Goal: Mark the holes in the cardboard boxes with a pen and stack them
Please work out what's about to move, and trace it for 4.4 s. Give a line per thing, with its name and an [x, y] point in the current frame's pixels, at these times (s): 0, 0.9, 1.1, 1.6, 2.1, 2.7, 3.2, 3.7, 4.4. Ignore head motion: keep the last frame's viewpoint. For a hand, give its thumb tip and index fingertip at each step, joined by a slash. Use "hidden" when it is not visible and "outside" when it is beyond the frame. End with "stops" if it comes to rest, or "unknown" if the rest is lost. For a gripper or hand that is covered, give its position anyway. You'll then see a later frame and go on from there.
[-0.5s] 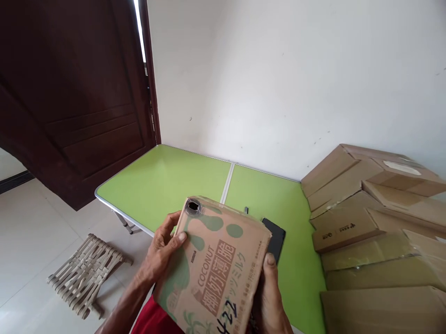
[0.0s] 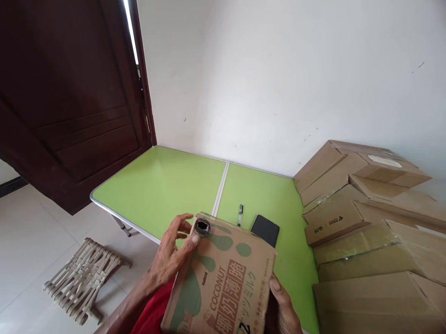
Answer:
coconut-print cardboard box: [222, 281] [243, 283] [233, 280] [238, 274] [233, 273] [231, 282] [230, 282] [228, 283] [223, 284]
black and clear pen: [240, 215] [240, 215] [240, 215] [240, 215] [235, 199] [282, 198] [316, 226] [303, 232] [263, 238]
left hand: [196, 231]/[197, 220] [218, 232]/[229, 227] [219, 236]/[224, 227] [220, 245]/[218, 224] [220, 257]/[216, 221] [220, 254]/[214, 222] [220, 250]/[213, 221] stops
right hand: [270, 271]/[242, 253] [229, 233]/[222, 228] [262, 235]/[250, 225] [243, 216]/[237, 213] [245, 206]/[242, 207] [277, 224]/[262, 222] [302, 230]/[279, 221] [282, 228]/[259, 224] [233, 241]/[228, 240]

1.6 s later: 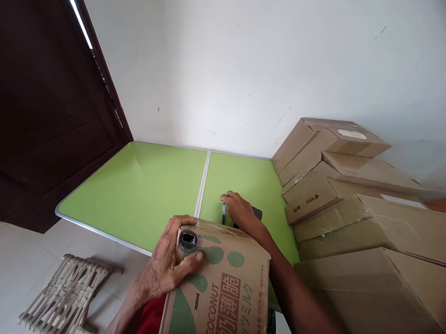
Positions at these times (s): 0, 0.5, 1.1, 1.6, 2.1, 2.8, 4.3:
coconut-print cardboard box: [220, 281] [214, 281] [213, 290] [212, 291] [211, 291] [206, 293] [210, 290]
black and clear pen: [224, 211] [215, 193] [239, 230] hidden [276, 274] [228, 272] [218, 206]
left hand: [199, 251]/[197, 226] [200, 263]/[194, 223] [200, 260]/[193, 224] [199, 256]/[192, 222] [199, 253]/[192, 222] [201, 252]/[193, 222] [193, 251]/[187, 223]
right hand: [227, 206]/[221, 204] [227, 196]/[224, 198] [252, 230]/[235, 226] [279, 231]/[254, 222] [259, 227]/[235, 225] [209, 248]/[203, 248] [215, 213]/[212, 204]

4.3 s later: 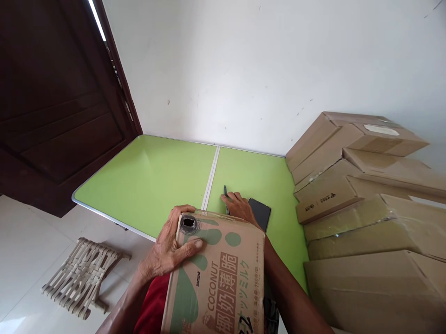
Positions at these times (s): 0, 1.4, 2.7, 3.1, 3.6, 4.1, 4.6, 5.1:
coconut-print cardboard box: [216, 276] [210, 277] [206, 286] [203, 285] [211, 281] [210, 282] [210, 281] [211, 276]
black smartphone: [260, 213] [249, 214] [191, 257] [233, 251] [281, 200] [258, 223] [249, 219] [245, 219]
left hand: [200, 240]/[195, 213] [195, 234]/[192, 212] [191, 233]/[194, 211] [194, 235]/[190, 211] [192, 234]/[189, 212] [192, 231]/[189, 210] [188, 230]/[187, 206] [171, 230]/[181, 208]
right hand: [223, 207]/[220, 198] [247, 224]/[249, 225] [234, 241]/[194, 243] [290, 244]/[232, 235] [289, 194]/[278, 194] [260, 220]/[259, 224] [254, 230]/[253, 231] [257, 249]/[247, 246]

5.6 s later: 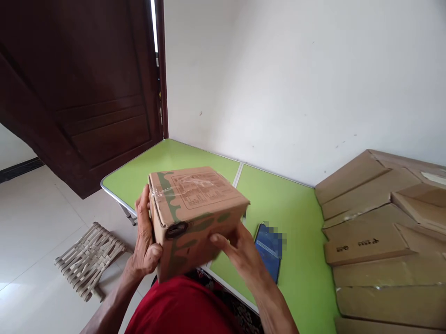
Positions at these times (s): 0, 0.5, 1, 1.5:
coconut-print cardboard box: [195, 218] [176, 183] [176, 158] [185, 137]
left hand: [155, 246]/[146, 189] [158, 195]/[144, 177] [190, 180]/[151, 165] [189, 156]/[167, 147]
right hand: [209, 234]/[210, 212] [193, 206]/[199, 189] [188, 183]/[192, 169] [186, 187]/[184, 183]

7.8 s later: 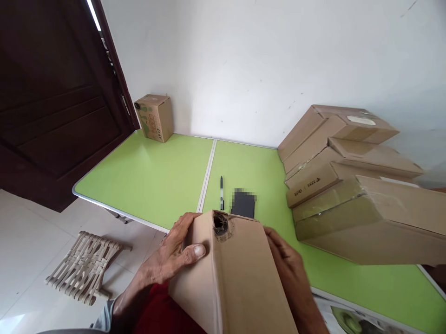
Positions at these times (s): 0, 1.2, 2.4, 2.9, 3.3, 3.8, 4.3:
plain brown cardboard box: [230, 276] [225, 279] [218, 279] [220, 276] [214, 269] [212, 271] [219, 277]
black and clear pen: [222, 193] [222, 193] [222, 193] [222, 193] [217, 192] [262, 168] [275, 228]
left hand: [207, 245]/[210, 220] [201, 226]/[212, 229] [196, 233]/[203, 233] [197, 231]/[205, 233] [193, 228]/[203, 228] [192, 227]/[202, 228] [196, 224]/[206, 226]
right hand: [261, 230]/[245, 228] [213, 222]/[227, 233] [282, 203]/[268, 216] [237, 196]/[234, 199] [211, 197]/[212, 193] [243, 169]/[244, 173] [265, 230]/[248, 223]

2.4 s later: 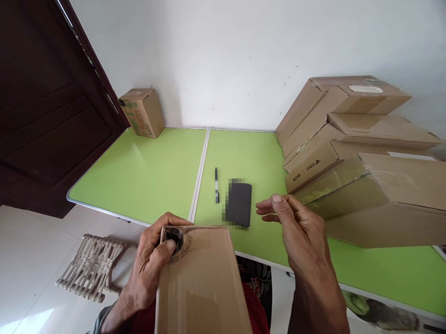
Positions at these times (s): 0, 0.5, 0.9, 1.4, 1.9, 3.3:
plain brown cardboard box: [201, 283] [203, 280] [198, 272] [194, 275] [201, 282] [202, 277]
black and clear pen: [217, 186] [217, 186] [211, 185] [247, 157] [231, 239] [247, 223]
left hand: [176, 236]/[189, 233] [178, 234]/[191, 233] [175, 231]/[189, 227] [172, 229]/[188, 228] [176, 226]/[191, 226] [186, 264]/[189, 216]
right hand: [272, 194]/[261, 208] [230, 189]/[228, 191] [206, 191]/[207, 186] [229, 160]/[232, 164] [235, 234]/[215, 228] [227, 209]/[224, 224]

